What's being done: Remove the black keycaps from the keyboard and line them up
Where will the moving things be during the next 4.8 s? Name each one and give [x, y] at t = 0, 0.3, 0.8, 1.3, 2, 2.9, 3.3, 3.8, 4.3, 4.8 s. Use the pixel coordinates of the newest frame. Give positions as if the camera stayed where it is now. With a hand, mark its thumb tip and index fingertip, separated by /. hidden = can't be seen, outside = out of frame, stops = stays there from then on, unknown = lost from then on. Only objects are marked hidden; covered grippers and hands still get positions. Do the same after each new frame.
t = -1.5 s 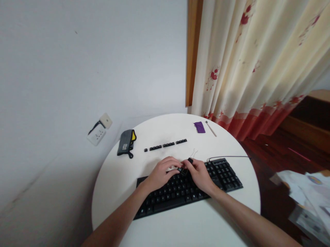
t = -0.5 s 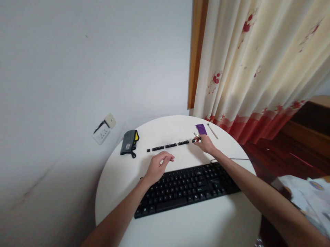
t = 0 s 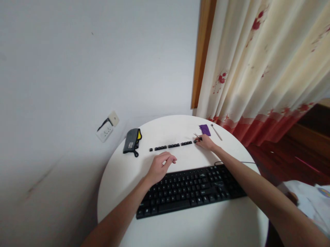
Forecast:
black wire keycap puller: [200, 139] [200, 138] [214, 148] [216, 157] [214, 156] [193, 155] [193, 157] [193, 159] [191, 162] [204, 138]
black keycap: hidden hidden hidden hidden hidden [184, 167] [184, 169] [183, 166] [183, 166] [201, 141]
left hand: [174, 157]/[177, 163] [173, 157]/[176, 163] [174, 157]/[176, 163] [175, 158]/[177, 164] [175, 158]/[178, 163] [184, 170]/[185, 166] [184, 171]/[188, 169] [183, 168]/[186, 165] [184, 169]/[182, 165] [175, 158]/[179, 162]
right hand: [197, 143]/[195, 141] [197, 143]/[196, 140] [211, 150]/[204, 149] [212, 159]/[211, 162] [210, 157]/[210, 165] [188, 155]/[183, 160] [188, 157]/[183, 162] [189, 160]/[186, 163] [184, 168]/[183, 167] [202, 142]/[200, 141]

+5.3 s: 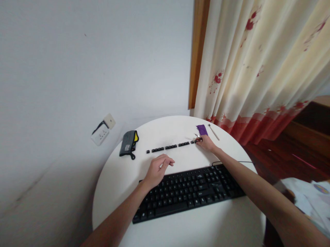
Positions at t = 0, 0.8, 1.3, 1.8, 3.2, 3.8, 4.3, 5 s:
black wire keycap puller: [200, 139] [199, 139] [199, 139] [205, 135] [216, 158] [216, 153] [189, 153] [188, 158]
left hand: [170, 160]/[175, 164] [170, 161]/[175, 165] [171, 160]/[175, 166] [171, 160]/[175, 166] [172, 160]/[175, 166] [172, 160]/[175, 166] [180, 170]/[179, 166] [180, 172]/[184, 170]
right hand: [197, 143]/[196, 141] [196, 143]/[195, 141] [197, 143]/[196, 140] [201, 135]/[199, 137] [212, 161]/[211, 165] [212, 154]/[212, 161] [185, 154]/[183, 161] [183, 158]/[181, 165]

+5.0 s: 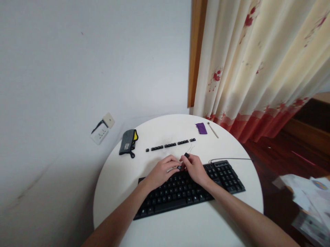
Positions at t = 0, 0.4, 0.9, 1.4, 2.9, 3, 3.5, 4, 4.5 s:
black wire keycap puller: [187, 156] [188, 156] [192, 151] [202, 136] [205, 134] [208, 133] [205, 136] [166, 164] [146, 184]
black keycap: [179, 167] [177, 162] [184, 153] [197, 138] stops
left hand: [179, 169]/[183, 167] [178, 164]/[179, 162] [172, 158]/[173, 157] [166, 154]/[170, 158] [145, 143]/[151, 145] [141, 145]/[146, 147] [137, 193]/[140, 187] [145, 192]/[149, 187] [144, 193]/[150, 188]
right hand: [181, 155]/[180, 163] [184, 158]/[179, 159] [186, 155]/[185, 152] [199, 141]/[198, 139] [201, 137]/[201, 134] [204, 134]/[202, 133] [201, 136]/[195, 138] [162, 167]/[160, 167] [143, 189]/[145, 191]

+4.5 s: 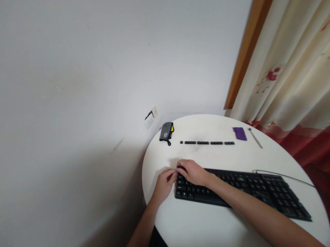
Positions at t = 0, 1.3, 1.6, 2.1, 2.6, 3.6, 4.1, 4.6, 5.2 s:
black wire keycap puller: [180, 166] [217, 153] [219, 154] [220, 159] [219, 159] [218, 160] [203, 160] [184, 166] [190, 158]
black keycap: hidden hidden [192, 145] [180, 146] stops
left hand: [177, 173]/[181, 172] [206, 165]/[213, 164] [192, 147]/[194, 145] [180, 147]/[179, 144] [180, 147]/[179, 146] [181, 146]/[180, 145] [178, 142]/[178, 147] [176, 141]/[178, 145] [178, 141]/[181, 145]
right hand: [178, 169]/[178, 172] [211, 151]/[208, 157] [214, 152]/[210, 158] [215, 156]/[211, 164] [214, 157]/[210, 165] [213, 158]/[210, 166] [198, 160]/[197, 165] [182, 168]/[183, 172] [187, 157]/[186, 167]

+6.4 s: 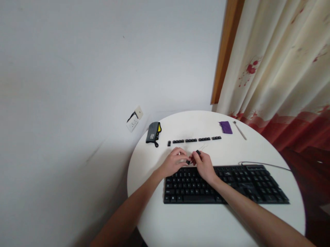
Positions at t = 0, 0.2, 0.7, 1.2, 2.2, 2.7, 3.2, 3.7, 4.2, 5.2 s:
black wire keycap puller: [198, 152] [198, 153] [198, 154] [198, 155] [198, 155] [197, 155] [197, 155] [197, 155] [186, 163] [185, 158]
black keycap: [188, 162] [177, 148] [172, 148] [172, 146] stops
left hand: [188, 163]/[191, 161] [178, 149]/[179, 147] [173, 150]/[173, 143] [173, 148]/[171, 138] [171, 148]/[167, 138] [171, 146]/[166, 138] [170, 147]/[166, 138] [169, 147]/[166, 138] [165, 144]/[166, 139] [172, 147]/[175, 146]
right hand: [193, 151]/[190, 158] [193, 151]/[190, 158] [193, 152]/[191, 159] [193, 153]/[190, 160] [192, 154]/[190, 161] [193, 154]/[190, 161] [192, 154]/[190, 161] [193, 154]/[190, 161] [182, 164]/[182, 170] [180, 158]/[179, 167]

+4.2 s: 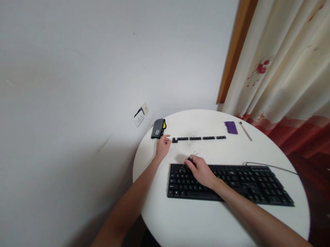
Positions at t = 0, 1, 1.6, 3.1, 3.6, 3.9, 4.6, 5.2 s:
black wire keycap puller: [190, 159] [189, 154] [200, 149] stops
black keycap: hidden hidden [192, 154] [179, 143] stops
left hand: [170, 140]/[170, 136] [177, 143]/[179, 142] [193, 157]/[194, 154] [181, 145]/[180, 141] [180, 144]/[179, 135] stops
right hand: [186, 160]/[185, 166] [184, 154]/[182, 163] [196, 148]/[194, 153] stops

